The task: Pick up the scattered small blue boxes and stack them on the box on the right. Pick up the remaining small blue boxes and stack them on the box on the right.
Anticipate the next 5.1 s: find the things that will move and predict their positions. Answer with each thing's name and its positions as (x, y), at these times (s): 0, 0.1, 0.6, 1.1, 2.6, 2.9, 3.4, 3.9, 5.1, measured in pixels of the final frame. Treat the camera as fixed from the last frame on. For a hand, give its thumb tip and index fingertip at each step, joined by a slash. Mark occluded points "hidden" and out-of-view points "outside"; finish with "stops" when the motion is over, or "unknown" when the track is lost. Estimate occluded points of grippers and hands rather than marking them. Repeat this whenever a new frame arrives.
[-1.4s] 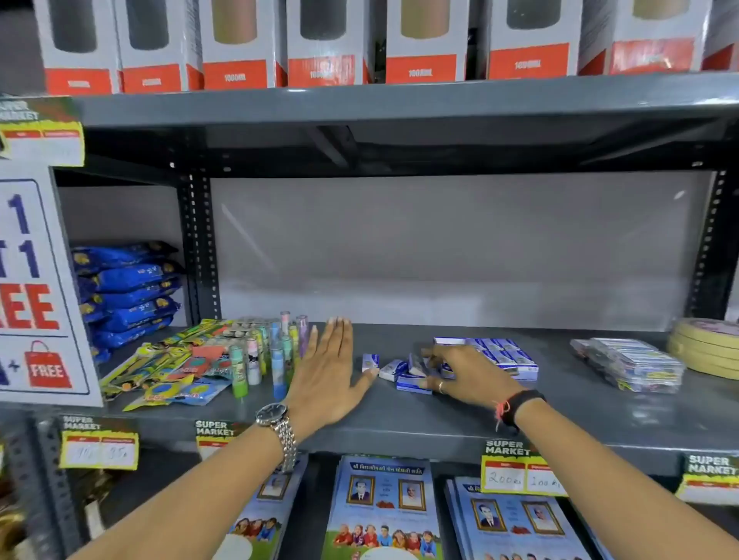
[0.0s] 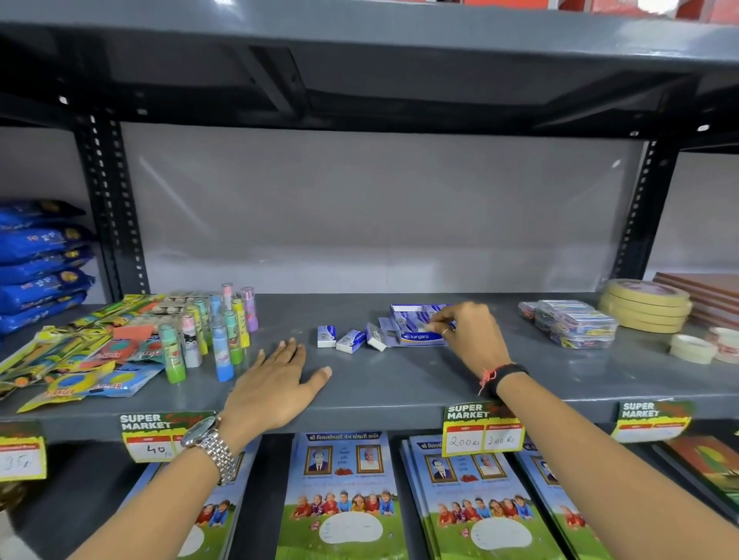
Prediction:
small blue and white staple box: (351, 341) (351, 341) (351, 341) (352, 340) (410, 316) hidden hidden hidden hidden
small blue and white staple box: (327, 336) (327, 336) (327, 336) (327, 336) (327, 336) (327, 336) (362, 309) (420, 309) hidden
right hand: (426, 324)/(433, 319) (429, 322)/(432, 318) (439, 321)/(407, 317) (344, 347)/(357, 318) (416, 310)/(404, 303) (344, 332)/(344, 310) (361, 322)/(362, 299) (430, 311)/(412, 307) (363, 350)/(356, 325)

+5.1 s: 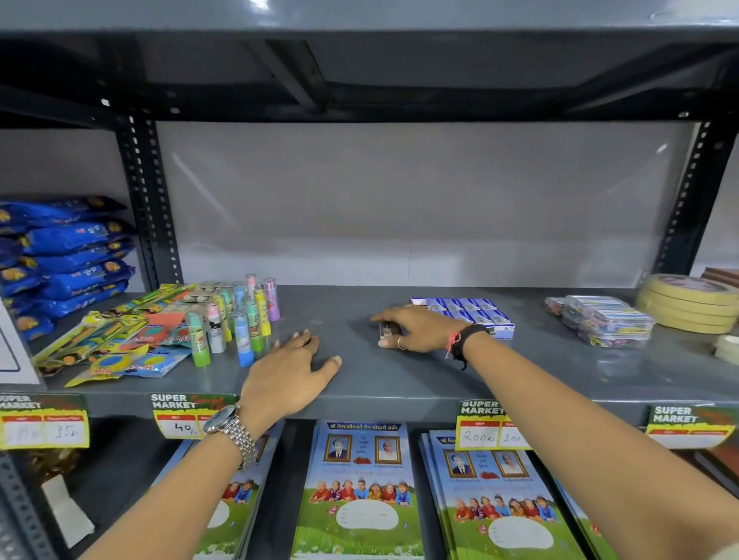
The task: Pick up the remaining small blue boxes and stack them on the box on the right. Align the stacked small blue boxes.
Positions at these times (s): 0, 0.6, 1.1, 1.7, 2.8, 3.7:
small blue and white staple box: (389, 331) (434, 298) (448, 312) (428, 309) hidden hidden
left hand: (341, 354)/(320, 328) (340, 355)/(319, 330) (341, 354)/(321, 329) (341, 354)/(321, 327) (421, 328)/(413, 306) (430, 322)/(429, 315)
right hand: (380, 342)/(374, 318) (431, 310)/(431, 282) (437, 319)/(435, 303) (428, 304)/(419, 302) (455, 309)/(425, 301) (483, 327)/(480, 312)

